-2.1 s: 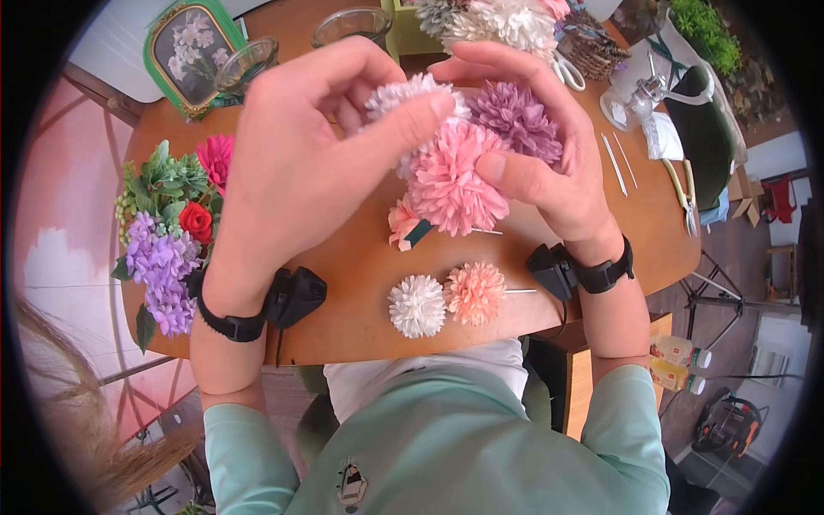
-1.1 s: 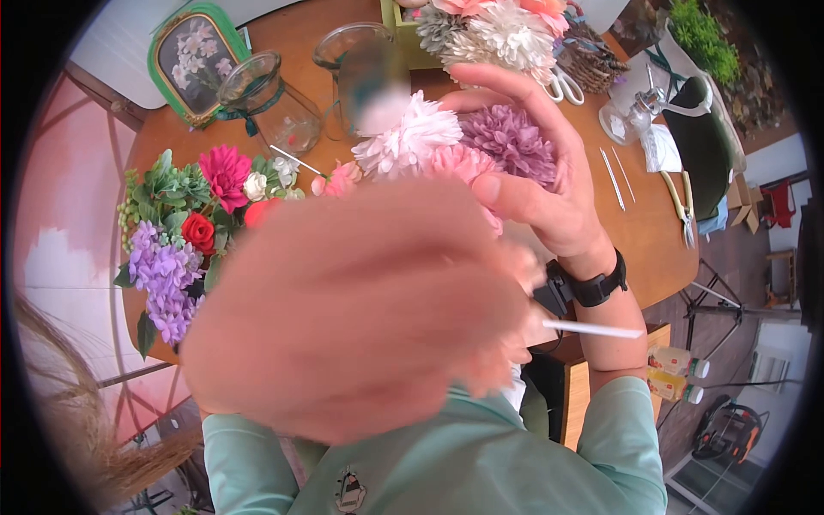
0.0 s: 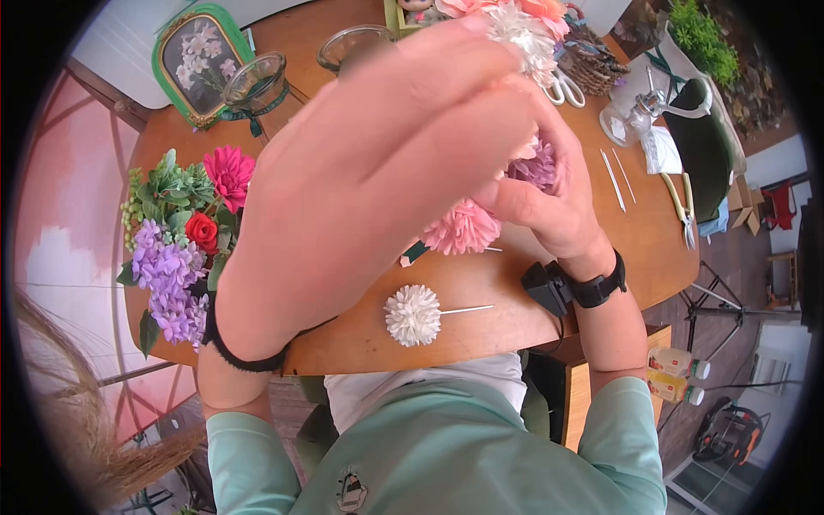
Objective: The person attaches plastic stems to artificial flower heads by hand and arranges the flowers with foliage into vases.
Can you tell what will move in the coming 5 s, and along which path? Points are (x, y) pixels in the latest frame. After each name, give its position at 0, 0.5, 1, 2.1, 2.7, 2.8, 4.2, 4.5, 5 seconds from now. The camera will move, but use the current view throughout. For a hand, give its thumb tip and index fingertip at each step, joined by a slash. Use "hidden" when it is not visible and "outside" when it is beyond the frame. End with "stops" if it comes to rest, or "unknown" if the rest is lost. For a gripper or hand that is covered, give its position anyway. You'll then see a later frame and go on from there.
peach pompom flower: (518, 122) (480, 119) (488, 117) stops
white pompom flower: (413, 315) (413, 315) hidden (160, 53) (387, 92) (412, 102) (418, 167) (406, 155) (405, 170)
left hand: (451, 143)/(492, 119) (390, 141)/(445, 115) (413, 336)/(430, 319) (158, 72)/outside (386, 128)/(356, 16) (398, 130)/(391, 24) (388, 160)/(405, 133) (386, 142)/(399, 70) (312, 137)/(322, 109)
right hand: (474, 200)/(463, 75) (477, 198)/(478, 48) (468, 202)/(464, 66) (471, 203)/(461, 69) (469, 202)/(463, 71) (472, 202)/(463, 67) (485, 148)/(486, 91) (518, 136)/(513, 65) (486, 156)/(478, 98)

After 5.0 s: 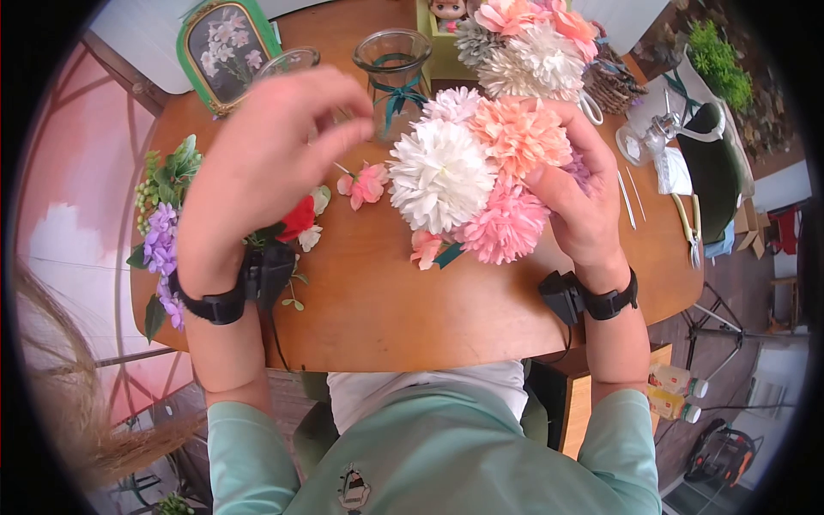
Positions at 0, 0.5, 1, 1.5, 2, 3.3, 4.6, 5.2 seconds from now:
pink rose: (363, 184) (340, 136) (385, 48) (495, 131) (481, 139) stops
pink rose: (425, 248) (425, 248) (425, 248) (425, 248) hidden hidden (587, 201) (569, 200)
left hand: (348, 134)/(359, 109) (325, 141)/(337, 145) (410, 81)/outside (485, 143)/(504, 56) (420, 242)/(430, 197) (320, 129)/(322, 119) (541, 274)/(606, 223) (544, 245)/(584, 110)
right hand: (518, 169)/(514, 113) (519, 169)/(515, 111) (517, 172)/(511, 114) (519, 172)/(516, 116) (517, 172)/(517, 112) (518, 172)/(516, 114) (600, 130)/(516, 100) (593, 122)/(533, 103)

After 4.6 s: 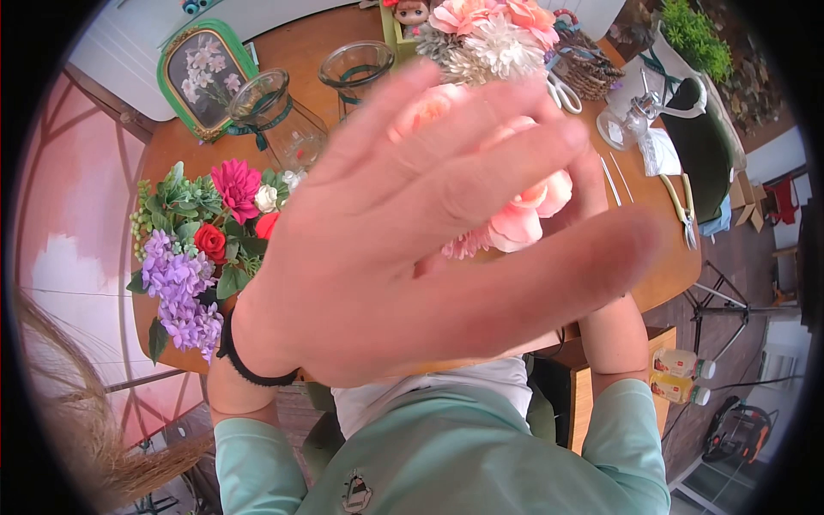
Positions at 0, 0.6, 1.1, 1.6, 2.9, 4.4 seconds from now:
peach pompom flower: (506, 127) (506, 127) (501, 105) hidden hidden hidden
white pompom flower: hidden hidden (372, 175) (562, 155) (571, 64) (571, 64)
pink rose: (427, 113) (427, 113) (419, 129) (600, 117) (606, 49) (606, 49)
pink rose: (528, 193) (508, 194) (495, 184) (643, 158) (641, 87) (641, 87)
small ribboned glass vase with pompom flowers: hidden hidden (426, 237) (540, 197) (558, 125) (558, 125)
glass vase with teal bow: (358, 75) (358, 75) (358, 75) (358, 75) (365, 123) (409, 198)
orange pot of flowers: (492, 51) (492, 51) (492, 51) (492, 51) (492, 51) (476, 85)
left hand: (490, 272)/(553, 213) (490, 243)/(514, 100) (300, 74)/(257, 9) (325, 92)/(301, 27) (359, 124)/(339, 109) (390, 233)/(373, 200)
right hand: (554, 117)/(471, 99) (557, 110)/(493, 99) (491, 236)/(460, 173) (573, 208)/(557, 126) (493, 213)/(479, 159) (446, 157)/(458, 121)

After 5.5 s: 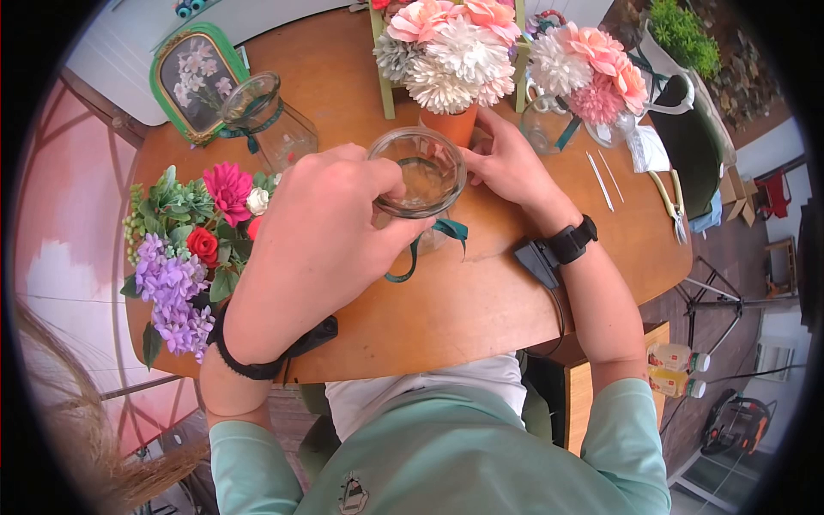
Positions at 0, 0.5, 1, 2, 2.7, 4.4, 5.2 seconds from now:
glass vase with teal bow: (417, 193) (419, 195) (417, 198) (421, 198) (424, 196) (399, 228) (404, 219)
purple hydrangea stem: (173, 291) (173, 291) (173, 291) (204, 303) (155, 159) (375, 110) (433, 85)
green berry sprig: (134, 225) (134, 225) (134, 225) (134, 225) (84, 290) (135, 328) (156, 305)
left hand: (408, 222)/(384, 199) (206, 119)/(216, 119) (232, 257)/(232, 223) (170, 293)/(166, 244) (134, 217)/(127, 203) (375, 173)/(363, 144) (167, 315)/(154, 314)
right hand: (441, 150)/(453, 116) (460, 134)/(452, 158) (400, 245)/(390, 172) (403, 244)/(393, 175) (408, 246)/(396, 170) (422, 229)/(405, 186) (425, 196)/(424, 156)

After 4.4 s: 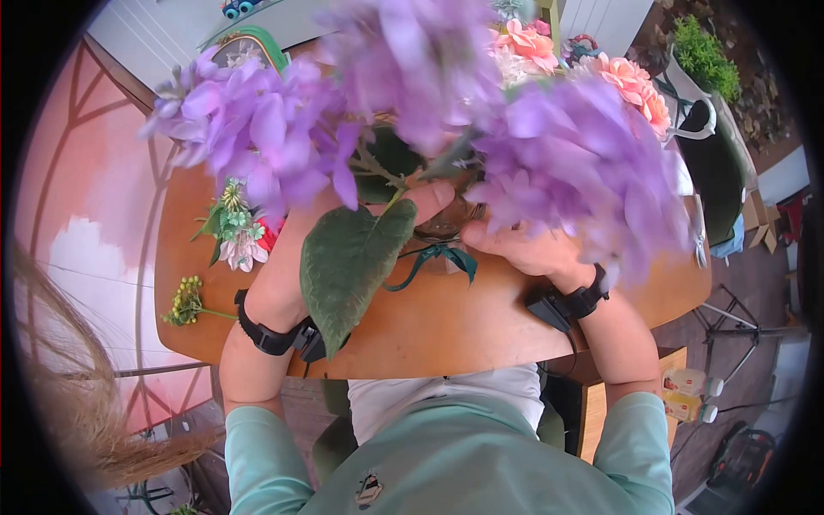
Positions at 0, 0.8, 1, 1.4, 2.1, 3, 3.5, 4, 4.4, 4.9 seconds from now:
glass vase with teal bow: (440, 238) (446, 230) (449, 227) (447, 232) (436, 241) (444, 251) (429, 246) (444, 243) (448, 243) (459, 236)
purple hydrangea stem: (431, 129) (483, 110) (483, 110) (483, 110) (483, 110) (483, 110) (483, 110) (411, 98) (424, 98) (597, 159)
green berry sprig: (187, 303) (192, 290) (193, 283) (157, 245) (278, 106) (409, 232) (417, 233) (438, 243) (500, 252) (558, 301)
left hand: (432, 185)/(419, 158) (201, 301)/(187, 299) (208, 301)/(194, 284) (173, 279)/(162, 275) (304, 163)/(289, 95) (405, 258)/(420, 225) (360, 242)/(351, 196) (409, 247)/(411, 197) (445, 264)/(425, 210) (461, 282)/(462, 221)
right hand: (461, 240)/(449, 199) (469, 210)/(470, 173) (471, 208)/(474, 174) (472, 212)/(471, 170) (465, 211)/(463, 168) (477, 217)/(466, 175) (492, 198)/(467, 160) (453, 273)/(438, 206) (492, 265)/(468, 224) unknown

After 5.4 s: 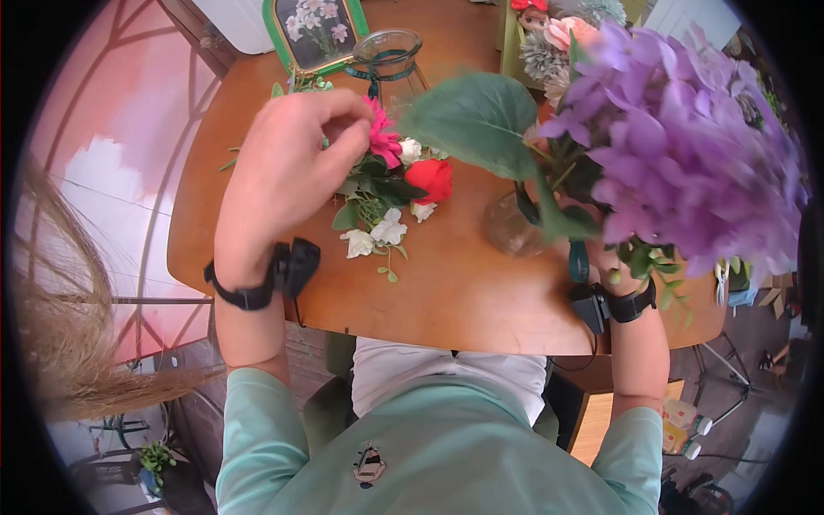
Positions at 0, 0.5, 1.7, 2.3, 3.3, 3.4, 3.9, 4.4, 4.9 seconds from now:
magenta dahlia: (380, 133) (374, 122) (164, 46) (528, 122) (555, 134) stops
large red rose: (430, 180) (430, 180) (430, 180) hidden (420, 202) (434, 173) outside hidden hidden
white blossom spray with leaves: (380, 212) (380, 212) (380, 212) hidden (370, 202) (375, 196) (420, 210) stops
left hand: (365, 139)/(365, 135) (342, 158)/(346, 125) (389, 15)/(403, 1) (518, 162)/(528, 129) (338, 172)/(347, 144) (342, 165)/(345, 141) (364, 87)/(349, 104) (353, 1)/(430, 32) (501, 93)/(504, 106)

